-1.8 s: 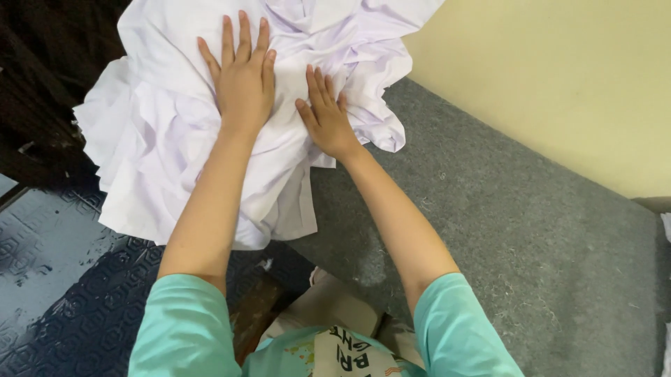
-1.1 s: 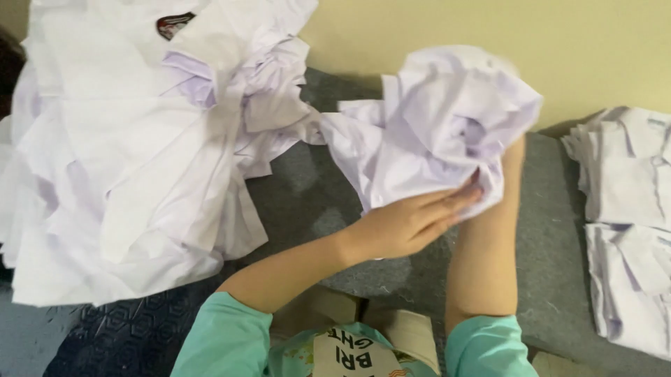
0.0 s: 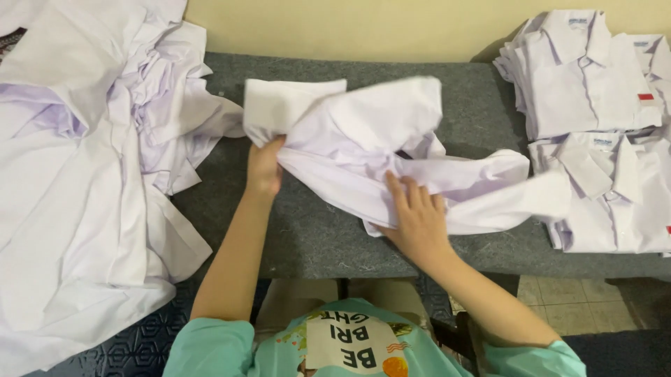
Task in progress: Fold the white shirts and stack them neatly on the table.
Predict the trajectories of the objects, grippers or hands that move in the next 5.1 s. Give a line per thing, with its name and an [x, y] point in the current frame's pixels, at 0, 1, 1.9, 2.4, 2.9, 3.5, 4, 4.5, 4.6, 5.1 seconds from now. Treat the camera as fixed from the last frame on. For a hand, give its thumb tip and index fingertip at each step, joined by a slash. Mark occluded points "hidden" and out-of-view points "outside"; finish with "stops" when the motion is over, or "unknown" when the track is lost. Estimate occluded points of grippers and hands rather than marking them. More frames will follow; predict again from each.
white short-sleeved shirt with crest badge: [372, 162] [365, 174] [359, 174] [364, 182] [365, 180] [360, 176] [357, 173] [354, 173] [354, 172] [363, 125]
left hand: [289, 134]/[273, 122] [304, 124]/[283, 111] [313, 158]/[307, 136] [337, 209]/[300, 160] [353, 209]/[346, 181] [270, 168]/[256, 159] [294, 133]/[265, 109] [273, 103]/[265, 106] [269, 96]/[261, 103] [252, 56]/[235, 62]
right hand: [380, 227]/[389, 176] [451, 193]/[481, 154] [426, 149]/[430, 129] [399, 186]/[400, 165] [425, 213]/[427, 184] [526, 210]/[533, 194] [422, 165]/[428, 162] [509, 94]/[498, 115] [482, 134]/[489, 123] [505, 90]/[522, 111]

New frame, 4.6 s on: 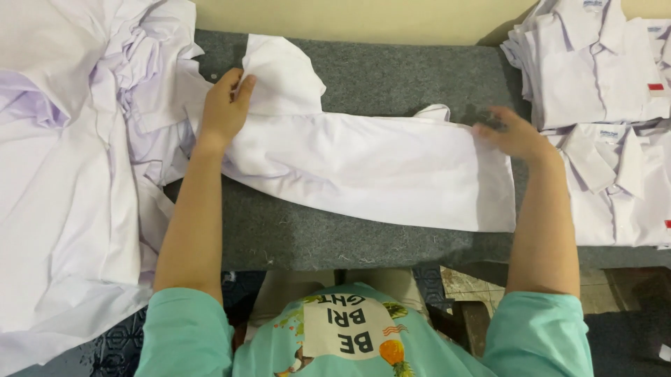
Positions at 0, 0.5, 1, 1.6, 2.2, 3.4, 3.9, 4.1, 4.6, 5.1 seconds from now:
white short-sleeved shirt with crest badge: [346, 162] [356, 112] [354, 67] [347, 166] [347, 182] [344, 193] [346, 196] [346, 196] [346, 164] [343, 190]
left hand: [254, 80]/[246, 88] [235, 34]/[217, 42] [168, 49]/[170, 30] [240, 204]/[228, 186] [201, 235]/[221, 219] [186, 200]/[183, 221] [200, 158]/[184, 147] [250, 107]/[230, 64] [192, 56]/[182, 55] [149, 162]/[186, 161]
right hand: [480, 123]/[488, 112] [506, 76]/[522, 100] unknown

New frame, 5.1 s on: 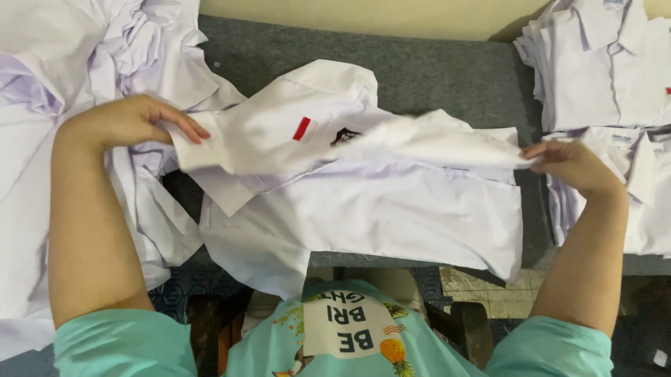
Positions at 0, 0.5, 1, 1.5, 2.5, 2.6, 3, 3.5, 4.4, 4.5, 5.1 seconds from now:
white short-sleeved shirt with crest badge: [351, 178] [353, 189] [355, 184] [353, 179] [358, 154] [356, 156] [355, 157] stops
left hand: [159, 142]/[196, 142] [296, 91]/[274, 77] [282, 78]/[260, 88] [283, 64]/[284, 71] [259, 11]/[240, 14] [262, 27]/[237, 21] [236, 94]/[210, 94] [303, 141]/[300, 117] [263, 133]/[281, 114] [262, 134]/[281, 114] [282, 221]/[283, 177]
right hand: [536, 162]/[527, 156] [461, 144]/[476, 124] [542, 197]/[525, 195] [510, 158]/[513, 163] [514, 67]/[517, 57] [503, 74]/[509, 67] [493, 125]/[508, 130] [468, 137]/[471, 117] [492, 129]/[494, 136] [494, 129]/[493, 134] [475, 173]/[479, 164]

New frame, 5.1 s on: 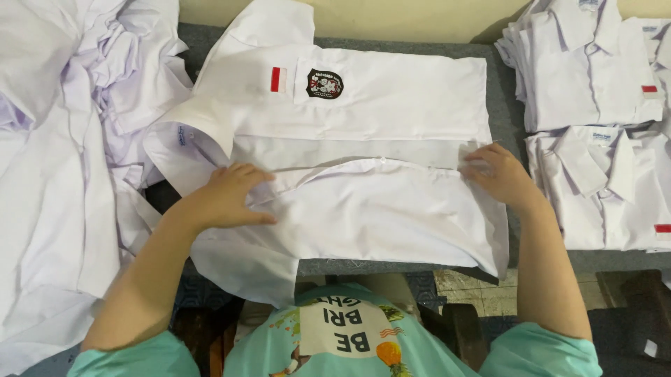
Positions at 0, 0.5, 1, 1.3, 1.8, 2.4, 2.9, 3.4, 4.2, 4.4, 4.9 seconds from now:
white short-sleeved shirt with crest badge: [341, 157] [341, 154] [340, 146] [339, 146] [339, 144] [338, 147] [330, 148] [329, 151] [334, 154] [333, 155] [337, 148]
left hand: [275, 222]/[275, 178] [211, 179]/[212, 169] [205, 159]/[200, 145] [205, 152]/[212, 104] [194, 141]/[198, 118] [201, 203]/[164, 191] [185, 201]/[184, 207] [206, 224]/[174, 232] [191, 223]/[173, 246] [219, 237]/[207, 239] [225, 157]/[207, 156]
right hand: [465, 168]/[468, 159] [483, 174]/[489, 176] [485, 148]/[486, 146] [482, 150]/[483, 149] [487, 141]/[487, 139] [497, 189]/[503, 190] [490, 234]/[499, 248] [502, 243]/[500, 238] [507, 253]/[509, 248] [523, 230]/[525, 222] [491, 160]/[498, 153]

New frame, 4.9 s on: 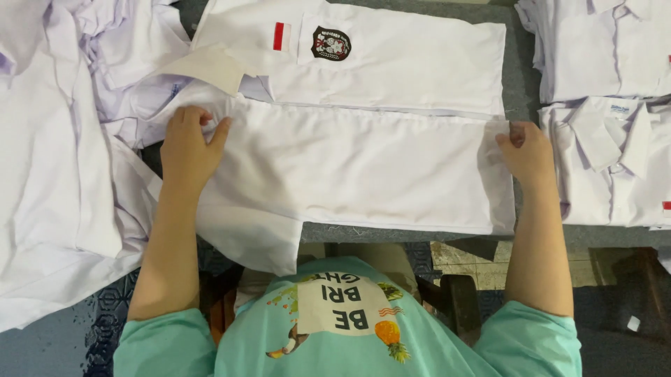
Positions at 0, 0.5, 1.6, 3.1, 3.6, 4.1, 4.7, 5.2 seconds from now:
white short-sleeved shirt with crest badge: [344, 117] [341, 113] [338, 112] [339, 116] [338, 125] [341, 124] [346, 136] [348, 135]
left hand: [226, 123]/[208, 122] [211, 114]/[197, 105] [182, 47]/[205, 73] [177, 59]/[174, 61] [185, 79]/[167, 76] [183, 93]/[156, 95] outside/[213, 8] outside/[222, 2]
right hand: [503, 136]/[511, 129] [506, 128]/[511, 129] [428, 97]/[429, 99] [508, 89]/[511, 99] [504, 112]/[509, 121] [499, 115]/[511, 118] [499, 32]/[517, 59] [503, 34]/[510, 55]

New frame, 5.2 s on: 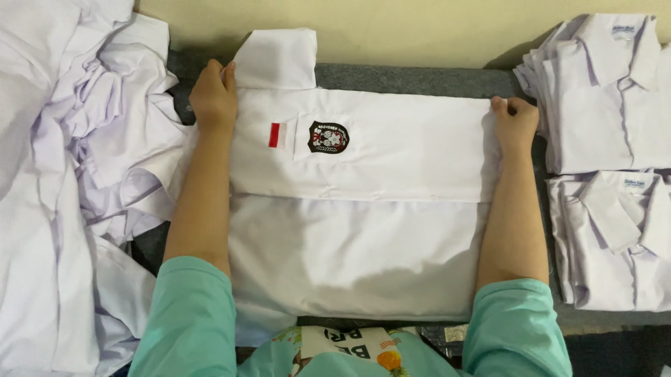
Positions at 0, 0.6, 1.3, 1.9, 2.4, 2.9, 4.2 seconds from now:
white short-sleeved shirt with crest badge: [346, 199] [348, 199] [349, 201] [349, 203] [348, 202] [338, 204] [330, 203]
left hand: [229, 63]/[221, 77] [220, 92]/[230, 90] [220, 83]/[219, 85] [206, 76]/[203, 81] [215, 76]/[212, 85] [314, 104]/[280, 71] [310, 109]/[296, 81]
right hand: [499, 98]/[508, 120] [505, 97]/[510, 117] [506, 100]/[505, 115] [508, 101]/[510, 119] [505, 102]/[506, 113] [370, 62]/[365, 62] [299, 50]/[307, 51]

